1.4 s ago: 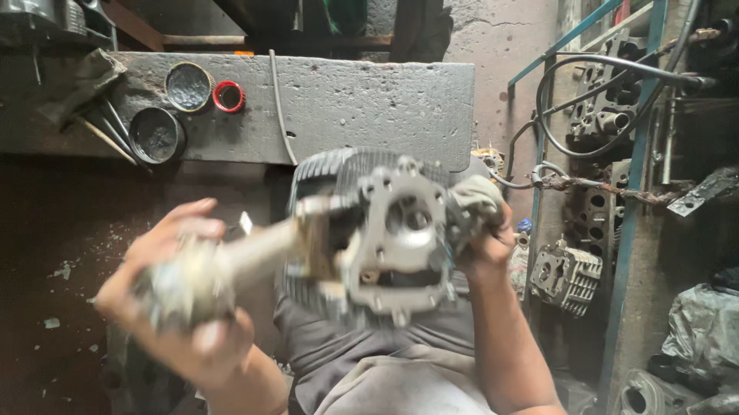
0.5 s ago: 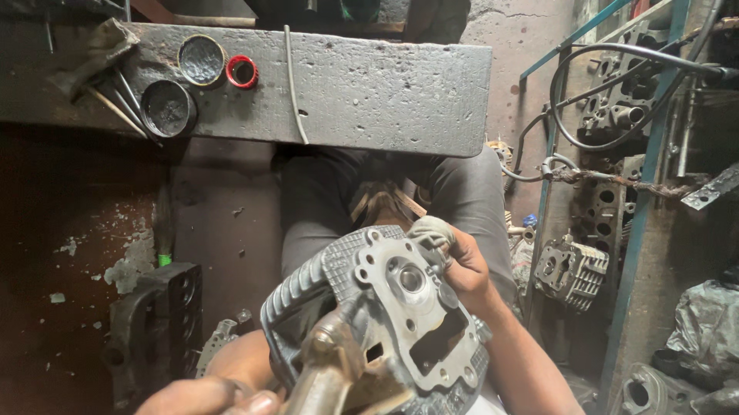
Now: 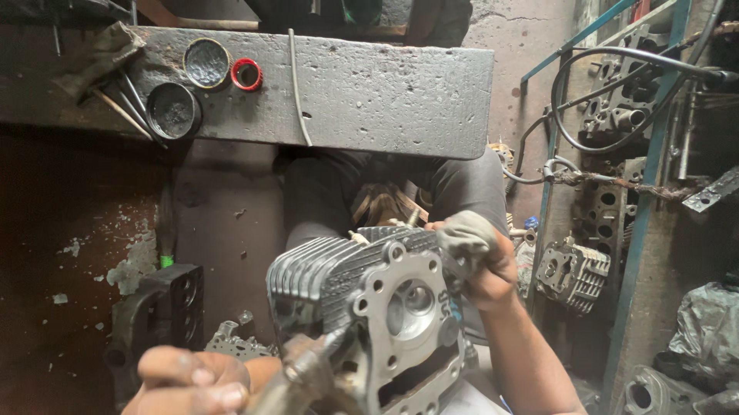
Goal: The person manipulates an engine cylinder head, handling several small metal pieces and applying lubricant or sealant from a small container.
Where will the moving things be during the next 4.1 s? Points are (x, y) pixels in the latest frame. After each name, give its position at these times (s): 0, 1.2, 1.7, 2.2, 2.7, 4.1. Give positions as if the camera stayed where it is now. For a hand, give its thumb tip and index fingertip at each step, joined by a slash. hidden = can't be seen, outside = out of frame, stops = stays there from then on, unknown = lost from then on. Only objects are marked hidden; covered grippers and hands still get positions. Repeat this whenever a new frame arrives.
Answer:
finned cylinder head with pipe: (375, 323) (406, 119) (408, 108) (409, 121) (413, 121) (413, 116)
pale grey-green rag: (464, 242) (461, 52) (514, 54) (489, 81) (481, 103) (481, 103)
left hand: (254, 347)/(218, 369) (363, 218)/(344, 206) (422, 227)/(395, 228) (423, 225)/(413, 213) (429, 225)/(402, 205) (427, 226)/(398, 205)
right hand: (475, 260)/(455, 225) (450, 31)/(436, 43) (507, 25)/(526, 28) (469, 129)/(475, 106) outside (422, 23)/(395, 24)

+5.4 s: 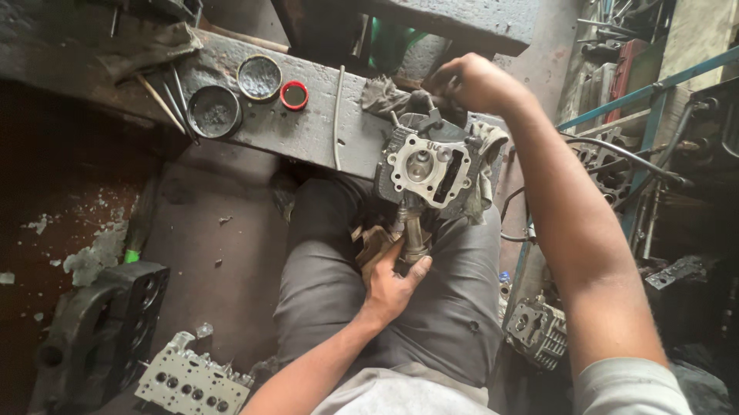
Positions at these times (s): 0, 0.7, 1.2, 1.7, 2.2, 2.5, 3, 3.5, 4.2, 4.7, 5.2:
pale grey-green rag: (485, 161) (485, 161) (485, 161) (485, 161) (489, 179) (503, 240) (447, 292) (549, 243) (419, 294) (418, 297) (418, 313)
thin grey rubber tube: (336, 118) (336, 118) (336, 118) (336, 118) (338, 118) (332, 126) (484, 231) (419, 239) (394, 242) (387, 270) (364, 262)
left hand: (430, 260)/(417, 237) (430, 268)/(410, 239) (428, 263)/(417, 239) (415, 253)/(403, 232) (346, 167)/(328, 174) (349, 184)/(346, 193) (425, 321)/(423, 311) (406, 316)/(405, 325) (390, 275)/(396, 242) (401, 285)/(394, 281) (331, 231)/(341, 235)
right hand: (440, 93)/(431, 82) (401, 73)/(401, 106) (410, 67)/(403, 102) (512, 103)/(513, 91) (474, 208)/(482, 203) (519, 248)/(510, 224) (452, 283)/(450, 280) (572, 230)/(551, 213) (408, 293)/(404, 275) (398, 309)/(409, 272) (408, 326)/(409, 288)

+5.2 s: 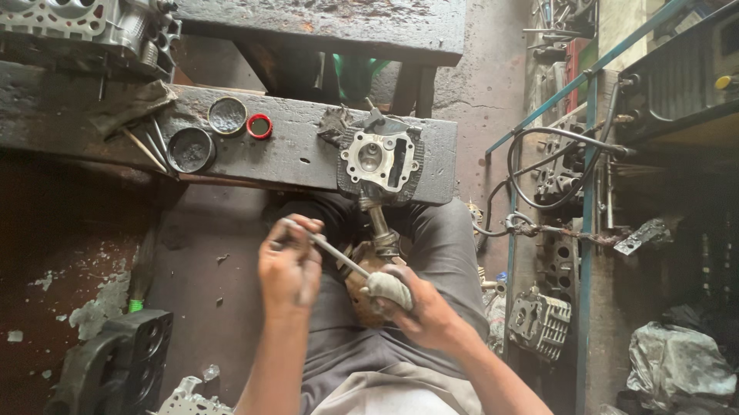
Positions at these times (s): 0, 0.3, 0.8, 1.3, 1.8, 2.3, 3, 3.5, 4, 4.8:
pale grey-green rag: (389, 289) (469, 192) (439, 136) stops
thin grey rubber tube: (335, 252) (293, 243) (364, 219) (419, 241) hidden hidden hidden hidden hidden hidden
left hand: (296, 221)/(306, 225) (221, 231)/(234, 219) (338, 262)/(341, 253) (382, 234)/(364, 224) (404, 241)/(380, 233) (395, 204)/(372, 163) (386, 212)/(369, 172) stops
right hand: (385, 307)/(381, 271) (458, 195)/(486, 181) (423, 186)/(413, 174) (448, 202)/(444, 194) (376, 224)/(371, 222) (369, 211)/(366, 214) (368, 209)/(368, 213) (371, 206)/(370, 206) (369, 207)/(371, 207) (372, 213)/(371, 211)

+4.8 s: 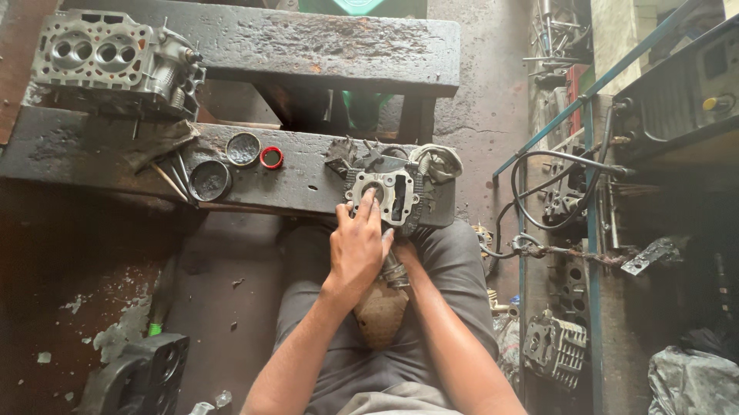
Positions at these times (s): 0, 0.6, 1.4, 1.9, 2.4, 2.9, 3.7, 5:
left hand: (391, 234)/(374, 200) (390, 233)/(374, 201) (390, 235)/(378, 203) (392, 233)/(379, 203) (389, 231)/(376, 202) (377, 221)/(373, 214) (369, 215)/(375, 210) (337, 231)/(325, 221)
right hand: (383, 234)/(382, 232) (382, 233)/(389, 226) (373, 244)/(378, 241) (373, 245)/(378, 238) (372, 237)/(376, 236) (370, 239)/(369, 235) (372, 239)/(370, 239) (374, 250)/(379, 236)

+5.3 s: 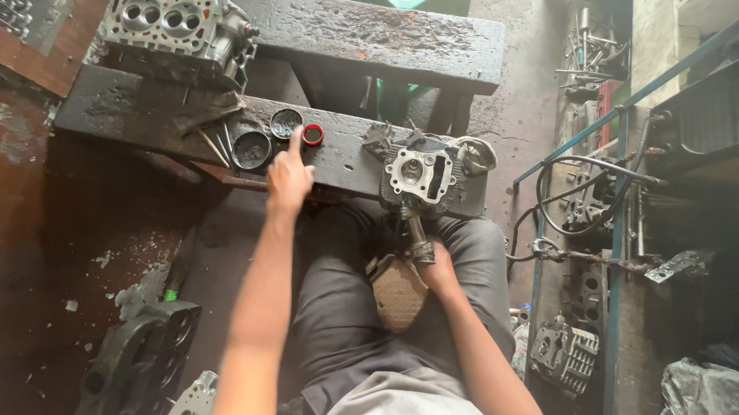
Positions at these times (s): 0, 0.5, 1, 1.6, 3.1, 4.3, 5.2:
pale grey-green rag: (475, 154) (475, 154) (475, 154) (475, 154) (475, 154) (475, 154) (452, 155)
left hand: (313, 170)/(298, 127) (299, 174)/(306, 133) (307, 176)/(309, 135) (309, 173)/(306, 129) (415, 218)/(396, 175) (416, 216)/(387, 173) (479, 152)/(471, 147)
right hand: (409, 255)/(415, 248) (398, 244)/(396, 238) (394, 249)/(400, 239) (395, 237)/(397, 234) (398, 226)/(391, 230) (392, 234)/(393, 233) (394, 239)/(395, 235)

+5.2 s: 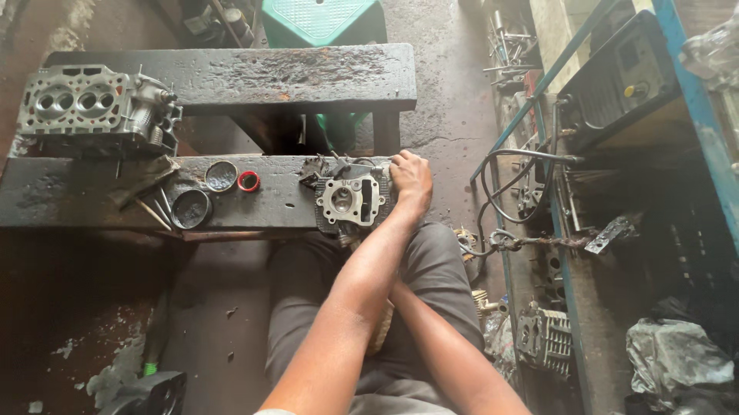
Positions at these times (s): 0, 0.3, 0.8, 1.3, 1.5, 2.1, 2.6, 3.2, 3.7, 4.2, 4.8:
left hand: (417, 165)/(409, 161) (429, 177)/(422, 164) (320, 244)/(311, 239) (360, 253)/(354, 247) (361, 251)/(356, 244) (358, 250)/(357, 240) (356, 251)/(357, 243) (359, 252)/(358, 243) (364, 254)/(361, 244) (364, 253)/(360, 243) (291, 233)/(287, 226)

